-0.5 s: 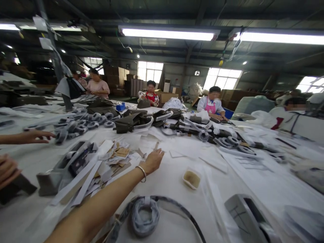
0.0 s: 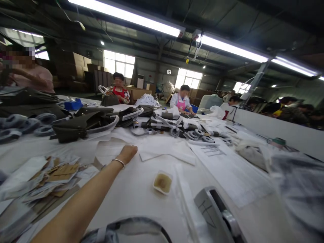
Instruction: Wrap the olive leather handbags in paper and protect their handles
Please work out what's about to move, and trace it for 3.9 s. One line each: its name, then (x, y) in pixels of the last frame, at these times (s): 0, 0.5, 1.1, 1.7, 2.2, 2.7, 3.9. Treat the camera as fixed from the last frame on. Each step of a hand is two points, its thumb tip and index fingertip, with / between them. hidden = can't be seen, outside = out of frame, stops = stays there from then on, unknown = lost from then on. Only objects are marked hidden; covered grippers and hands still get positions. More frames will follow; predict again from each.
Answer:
olive leather handbag in translucent white wrap: (129, 236) (129, 236) (129, 236) outside outside outside outside
folded white paper strip: (158, 153) (132, 187) hidden hidden outside outside hidden
left hand: (134, 150)/(134, 152) (81, 197)/(97, 167) unknown

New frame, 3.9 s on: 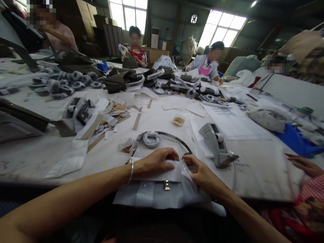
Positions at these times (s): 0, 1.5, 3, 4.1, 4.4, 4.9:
olive leather handbag in translucent white wrap: (165, 184) (172, 186) (173, 189) (171, 187) (169, 187) (170, 191)
folded white paper strip: (165, 172) (177, 173) (172, 187) (173, 185) (168, 185) (167, 192)
left hand: (172, 168)/(179, 160) (164, 162)/(171, 154) (147, 186)/(142, 186) (142, 193)/(145, 188) (135, 189)/(142, 179) (131, 190)/(140, 184)
right hand: (183, 176)/(182, 160) (198, 172)/(193, 169) (159, 178)/(159, 174) (157, 168)/(154, 170) (156, 168)/(153, 170) (186, 167)/(185, 165)

